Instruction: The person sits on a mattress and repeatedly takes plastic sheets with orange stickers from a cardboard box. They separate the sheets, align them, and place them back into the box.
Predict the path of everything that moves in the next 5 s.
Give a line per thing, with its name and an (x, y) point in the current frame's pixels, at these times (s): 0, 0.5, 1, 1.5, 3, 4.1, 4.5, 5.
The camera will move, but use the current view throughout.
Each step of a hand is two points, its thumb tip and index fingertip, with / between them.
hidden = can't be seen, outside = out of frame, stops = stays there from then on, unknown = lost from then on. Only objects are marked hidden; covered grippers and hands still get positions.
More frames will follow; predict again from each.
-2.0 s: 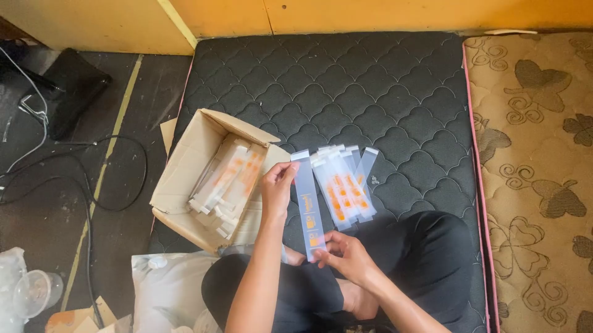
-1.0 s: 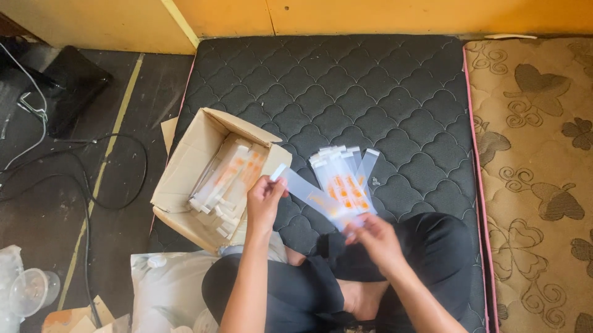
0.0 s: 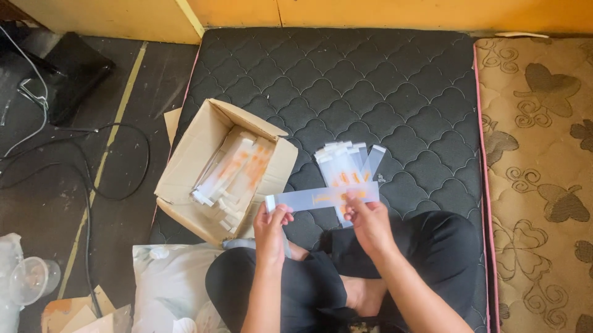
translucent plastic sheet with orange stickers: (322, 197) (318, 195) (317, 196) (317, 196) (319, 210) (319, 208) (319, 209) (326, 220)
left hand: (287, 205)/(283, 206) (283, 204)/(280, 205) (280, 202)/(279, 204) (282, 202)/(281, 202) (303, 167)/(302, 170) (306, 164)/(303, 170) (304, 164)/(301, 170) (318, 194)/(318, 197)
right hand: (347, 195)/(349, 195) (361, 191)/(362, 190) (364, 192)/(363, 192) (363, 191)/(362, 192) (328, 235)/(327, 226) (329, 243)/(330, 239) (330, 242)/(331, 244) (336, 239)/(334, 241)

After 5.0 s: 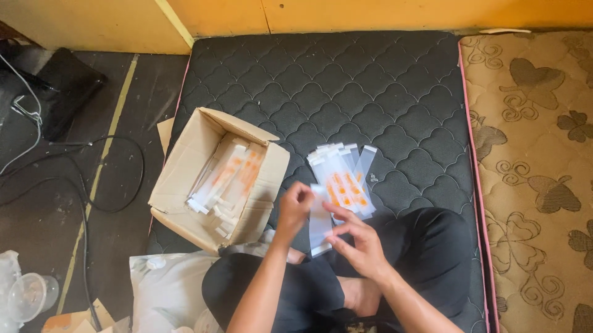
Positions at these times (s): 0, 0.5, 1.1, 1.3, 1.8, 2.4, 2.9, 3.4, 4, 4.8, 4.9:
translucent plastic sheet with orange stickers: (320, 220) (322, 208) (312, 210) (306, 204) (304, 202) (304, 202) (320, 186) (334, 188) (327, 182) stops
left hand: (311, 195)/(312, 198) (303, 191)/(308, 190) (299, 169)/(298, 173) (293, 165)/(294, 170) (291, 163)/(293, 166) (292, 163)/(293, 166) (302, 158)/(302, 160) (326, 155)/(324, 157) (311, 156)/(314, 153) (250, 187)/(237, 179) (246, 186)/(237, 181)
right hand: (328, 238)/(327, 240) (332, 203)/(322, 197) (326, 224)/(316, 218) (326, 236)/(316, 237) (322, 244)/(314, 246) (324, 243)/(315, 245) (345, 222)/(339, 222) (354, 209)/(352, 209) (352, 202)/(359, 197) (247, 167)/(248, 169) (260, 178)/(258, 174)

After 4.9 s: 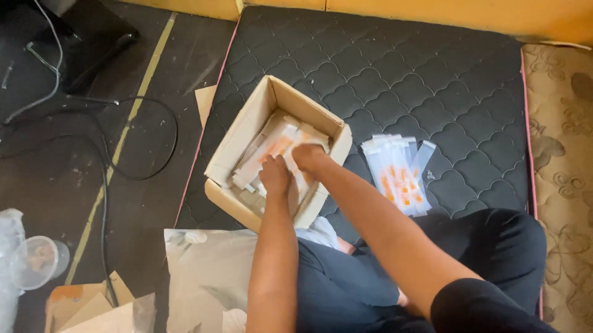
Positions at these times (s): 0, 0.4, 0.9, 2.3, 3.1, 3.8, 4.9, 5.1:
translucent plastic sheet with orange stickers: hidden hidden (289, 177) (420, 203) (416, 194) (414, 192) (443, 201) (431, 193)
left hand: (288, 171)/(279, 164) (277, 160)/(277, 162) (289, 163)/(283, 163) (379, 194)/(379, 194) (378, 188)/(376, 192) (370, 188)/(368, 193) (431, 208)/(432, 199) (431, 180)/(429, 177)
right hand: (304, 164)/(300, 160) (297, 169)/(303, 162) (296, 161)/(292, 152) (456, 211)/(453, 206) (468, 201)/(465, 198) (468, 201)/(466, 197) (450, 179)/(447, 173) (430, 183)/(427, 176)

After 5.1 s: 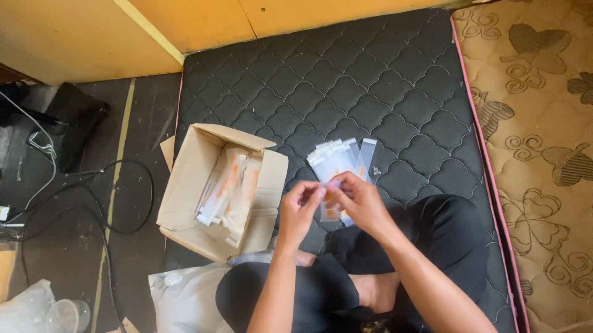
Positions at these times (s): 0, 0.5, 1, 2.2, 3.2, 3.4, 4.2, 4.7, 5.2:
translucent plastic sheet with orange stickers: (330, 201) (313, 213) (313, 210) (315, 210) (347, 196) (363, 209) (322, 189) stops
left hand: (324, 190)/(324, 187) (297, 167)/(298, 168) (296, 164)/(298, 168) (297, 162)/(299, 165) (297, 203)/(295, 203) (320, 214)/(318, 216) (275, 204)/(271, 205) stops
right hand: (330, 191)/(328, 184) (318, 231)/(317, 220) (322, 243)/(322, 238) (324, 243)/(323, 239) (360, 203)/(362, 198) (326, 216)/(332, 214) (350, 181)/(353, 180) (348, 182)/(355, 181) (353, 183)/(357, 182)

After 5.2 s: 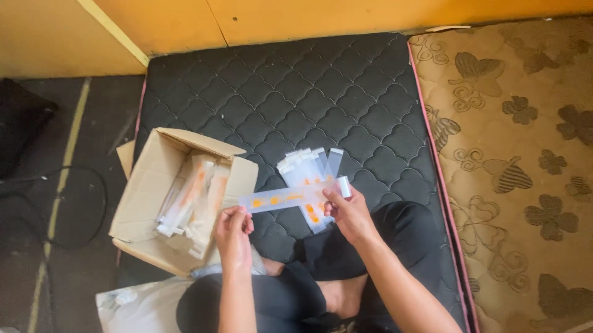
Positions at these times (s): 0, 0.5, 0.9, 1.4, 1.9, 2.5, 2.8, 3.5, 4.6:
translucent plastic sheet with orange stickers: (295, 197) (299, 200) (299, 201) (299, 199) (321, 203) (293, 216) (293, 206) (291, 205) (285, 207)
left hand: (244, 209)/(241, 210) (245, 214)/(243, 214) (246, 216)/(244, 213) (248, 213)/(246, 210) (274, 223)/(274, 205) (274, 183)/(274, 183) (279, 172)/(280, 172) (274, 171)/(276, 173) (268, 173)/(270, 172)
right hand: (322, 191)/(326, 190) (329, 193)/(334, 195) (330, 194)/(334, 196) (332, 191)/(335, 193) (320, 190)/(319, 187) (293, 236)/(293, 234) (303, 250)/(300, 252) (303, 253)/(301, 249) (299, 256)/(296, 255)

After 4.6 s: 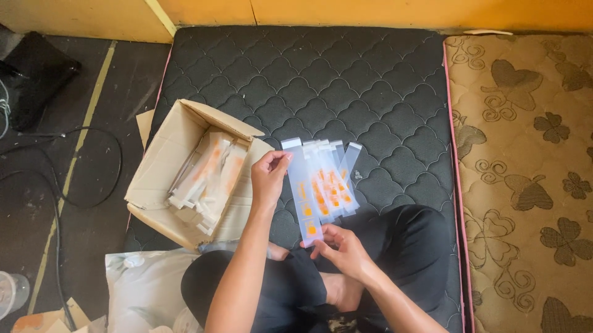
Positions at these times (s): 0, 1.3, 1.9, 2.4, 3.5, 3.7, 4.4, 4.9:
translucent plastic sheet with orange stickers: (303, 192) (316, 205) (307, 214) (302, 203) (300, 204) (305, 193) (326, 194) (310, 180)
left hand: (290, 156)/(292, 156) (293, 184)/(301, 182) (298, 160)/(299, 161) (292, 150)/(294, 152) (284, 153)/(286, 152) (265, 165)/(267, 164) (288, 202)/(287, 199) (256, 189)/(256, 188)
right hand: (313, 242)/(309, 241) (325, 191)/(310, 190) (314, 216)/(304, 216) (313, 234)/(303, 234) (312, 236)/(306, 235) (332, 218)/(340, 204) (299, 198)/(301, 207) (335, 178)/(336, 179)

